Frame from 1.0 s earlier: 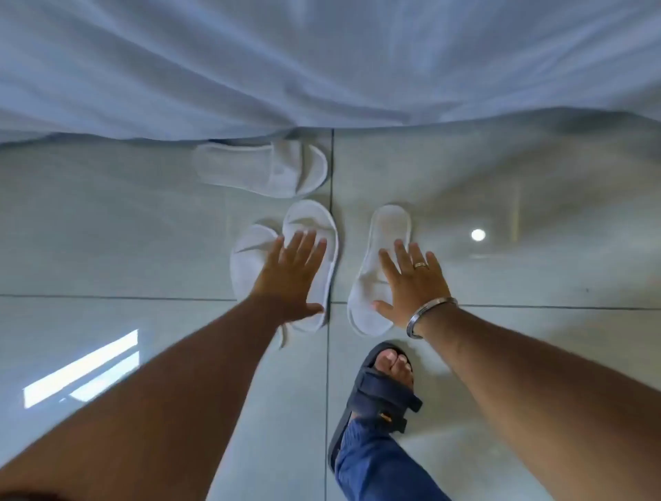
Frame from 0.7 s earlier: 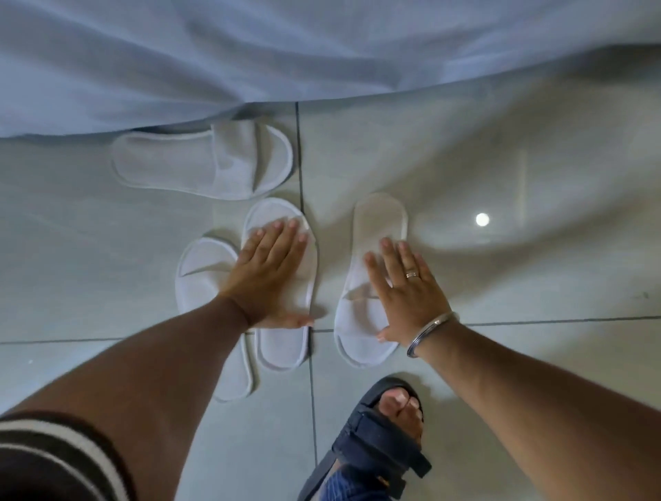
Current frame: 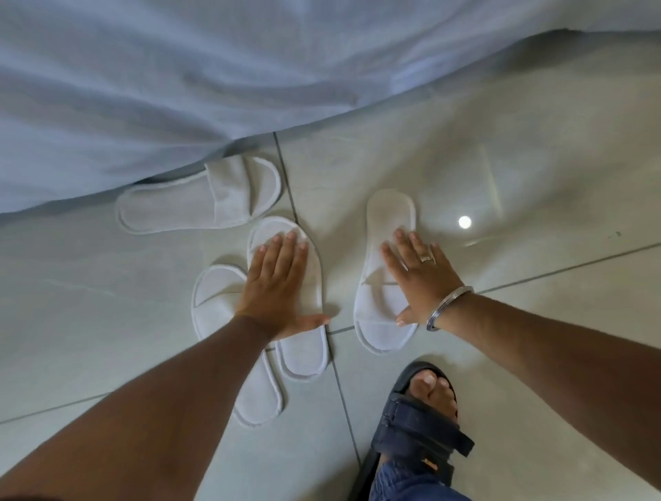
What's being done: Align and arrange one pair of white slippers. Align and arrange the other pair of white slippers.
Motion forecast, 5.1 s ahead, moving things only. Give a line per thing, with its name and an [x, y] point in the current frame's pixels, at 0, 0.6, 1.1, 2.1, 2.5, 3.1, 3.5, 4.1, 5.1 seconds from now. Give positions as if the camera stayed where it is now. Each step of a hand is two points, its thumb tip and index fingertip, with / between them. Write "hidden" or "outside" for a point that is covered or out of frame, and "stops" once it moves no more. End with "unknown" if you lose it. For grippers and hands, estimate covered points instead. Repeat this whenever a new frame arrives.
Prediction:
white slipper: [290, 297] [355, 248] [405, 213] [412, 222] [444, 249] [508, 217] [512, 219] [467, 229] [467, 229]
white slipper: [386, 271] [498, 243] [522, 232] [494, 226] [504, 239] [578, 209] [583, 213] [490, 215] [490, 215]
white slipper: [199, 198] [199, 198] [199, 198] [199, 198] [199, 198] [199, 198] [199, 198] [198, 200] [190, 252]
white slipper: [229, 337] [229, 337] [229, 337] [229, 337] [229, 337] [229, 337] [229, 337] [224, 360] [245, 283]
left hand: [328, 318]/[298, 244] [387, 238]/[313, 209] [402, 253]/[363, 263] [408, 279]/[420, 219] [428, 303]/[450, 241] [498, 275]/[513, 209] [484, 261]/[495, 200] [164, 234]/[153, 198] [189, 301]/[183, 277]
right hand: [396, 324]/[386, 241] [478, 290]/[510, 212] [489, 270]/[537, 210] [491, 269]/[478, 209] [478, 295]/[486, 230] [520, 260]/[562, 226] [526, 256]/[560, 218] [242, 349]/[215, 299] [270, 275]/[259, 223]

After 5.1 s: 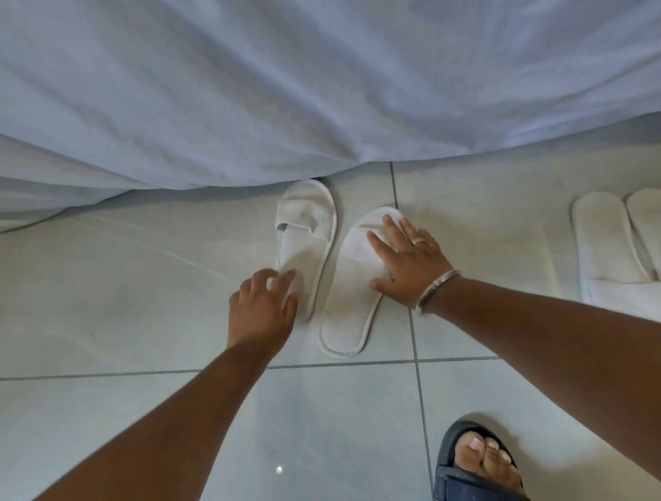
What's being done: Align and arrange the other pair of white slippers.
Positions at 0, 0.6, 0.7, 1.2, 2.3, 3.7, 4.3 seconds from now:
white slipper: [302, 251] [273, 261] [270, 259] [263, 258] [251, 292] [200, 303] [193, 297]
white slipper: [360, 281] [370, 266] [367, 268] [366, 265] [351, 262] [241, 297] [233, 294]
left hand: [294, 293]/[291, 272] [275, 298]/[270, 264] [270, 298]/[267, 264] [265, 296]/[262, 263] [231, 277]/[207, 279] [196, 361]/[197, 276] [192, 356]/[191, 272]
right hand: [373, 285]/[372, 234] [406, 299]/[406, 254] [410, 310]/[409, 269] [377, 308]/[366, 278] [363, 318]/[355, 272] [258, 354]/[237, 302] [252, 348]/[231, 298]

